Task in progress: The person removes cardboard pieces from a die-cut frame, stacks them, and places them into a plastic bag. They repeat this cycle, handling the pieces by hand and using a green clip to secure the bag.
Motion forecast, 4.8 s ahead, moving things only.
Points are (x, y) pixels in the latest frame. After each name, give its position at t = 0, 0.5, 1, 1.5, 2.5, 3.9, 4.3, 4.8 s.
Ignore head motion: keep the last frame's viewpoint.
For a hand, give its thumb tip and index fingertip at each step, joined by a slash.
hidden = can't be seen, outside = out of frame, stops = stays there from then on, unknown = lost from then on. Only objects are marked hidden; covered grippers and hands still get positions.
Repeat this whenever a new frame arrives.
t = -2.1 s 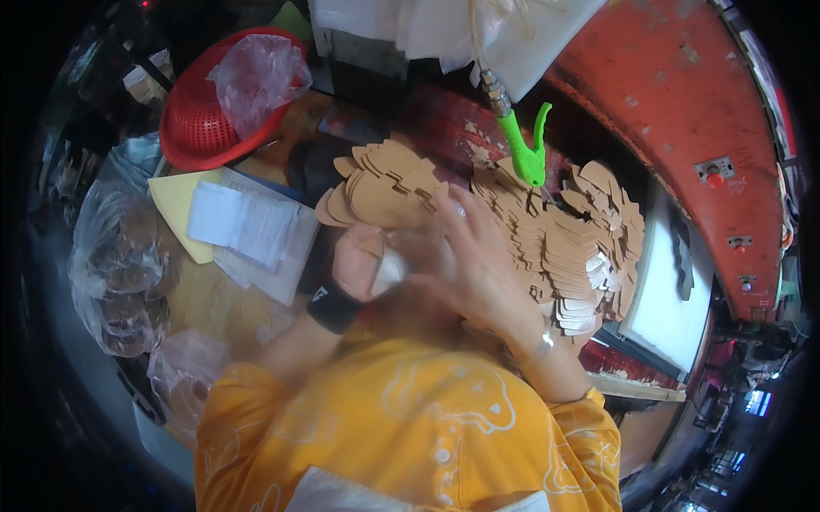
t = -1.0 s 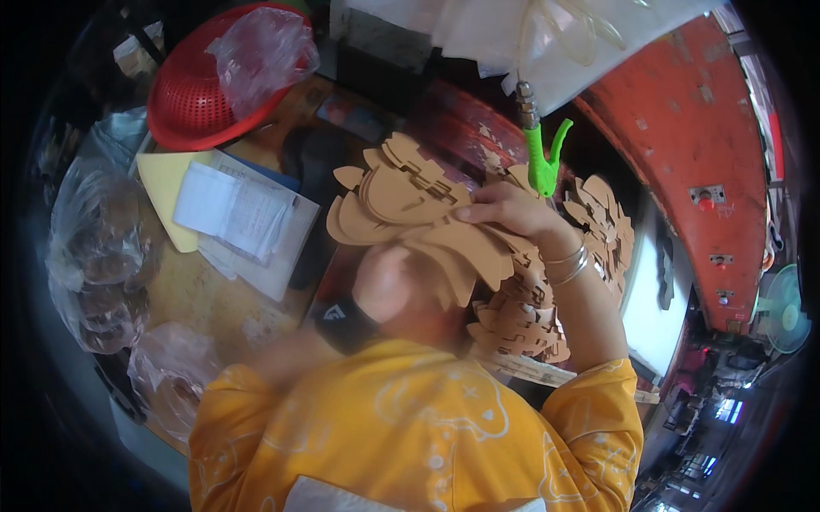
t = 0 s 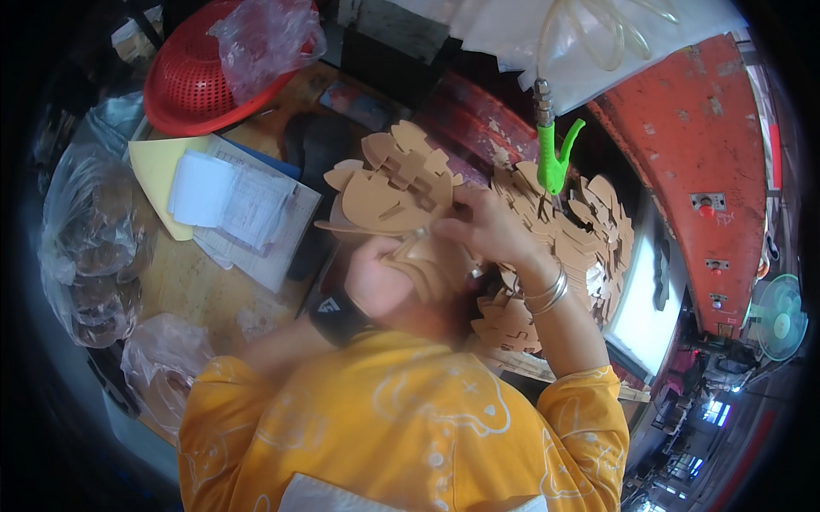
stack of tan die-cut pieces: (407, 211) (427, 205) (462, 176) (414, 220) (415, 204) (411, 218) (408, 211) (435, 214)
left hand: (394, 238)/(431, 220) (406, 234)/(435, 222) (405, 234)/(436, 215) (398, 227)/(430, 212) (404, 234)/(431, 220) (383, 243)/(436, 220) (387, 253)/(445, 232) (411, 238)/(440, 230)
right hand: (445, 221)/(447, 211) (481, 209)/(477, 203) (556, 161)/(536, 139) (654, 153)/(618, 107) (471, 228)/(463, 171) (441, 245)/(451, 220) (438, 239)/(444, 210) (464, 223)/(472, 205)

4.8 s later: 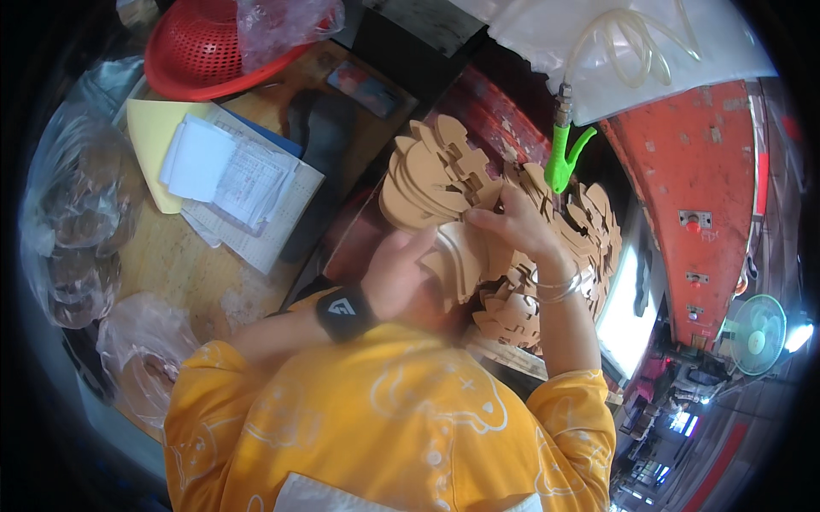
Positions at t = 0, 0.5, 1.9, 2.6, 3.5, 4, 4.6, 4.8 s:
stack of tan die-cut pieces: (446, 205) (435, 218) (446, 193) (429, 171) (461, 228) (433, 226) (482, 190) (478, 191)
green air blow gun: (561, 161) (561, 161) (697, 337) (678, 305) (688, 335) (547, 131) stops
left hand: (425, 226)/(449, 221) (436, 231)/(443, 205) (393, 166)/(443, 152) (410, 185)/(425, 154) (433, 232)/(469, 200) (410, 177)/(439, 185) (387, 147)/(389, 173) (436, 236)/(447, 147)
right hand: (473, 216)/(481, 200) (469, 250)/(463, 179) (731, 362)/(708, 327) (730, 305)/(710, 288) (741, 356)/(724, 335) (575, 211)/(638, 163) (508, 226)/(505, 175) (509, 214)/(500, 158)

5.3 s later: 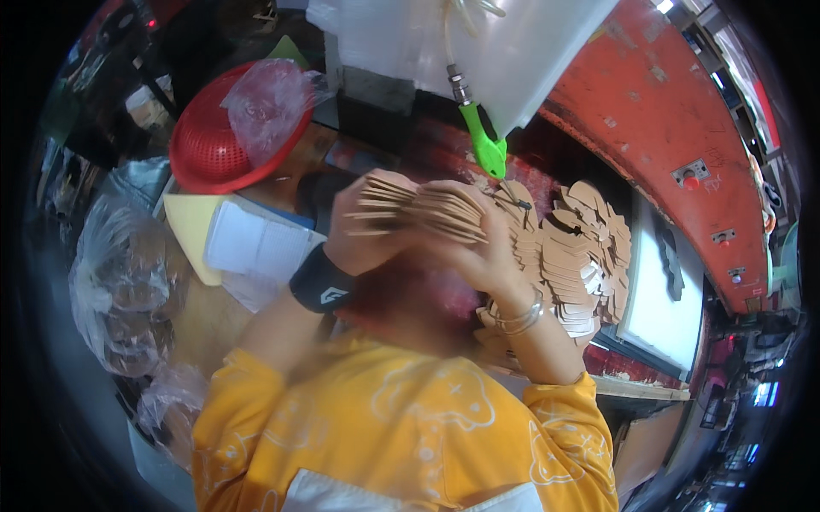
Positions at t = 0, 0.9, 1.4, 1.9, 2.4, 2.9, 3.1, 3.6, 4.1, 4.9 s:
stack of tan die-cut pieces: (416, 218) (309, 409) (189, 441) (211, 433) (195, 455) (186, 444) (199, 464) (158, 452) (182, 438) (197, 432)
open clear plastic bag: (173, 410) (173, 410) (187, 433) (201, 428) (183, 448) stops
left hand: (436, 230)/(418, 185) (287, 413)/(251, 387) (224, 413)/(209, 402) (224, 449)/(226, 439) (201, 475)/(200, 449) (189, 462)/(177, 432) (193, 460)/(185, 437) (204, 482)/(201, 460) (194, 442)/(190, 420) (198, 428)/(195, 412)
right hand: (425, 242)/(436, 182) (313, 412)/(295, 391) (172, 435)/(177, 423) (198, 427)/(204, 423) (200, 461)/(196, 450) (160, 463)/(114, 462) (185, 466)/(165, 451) (165, 451)/(164, 444) (188, 440)/(159, 428) (201, 439)/(174, 423)

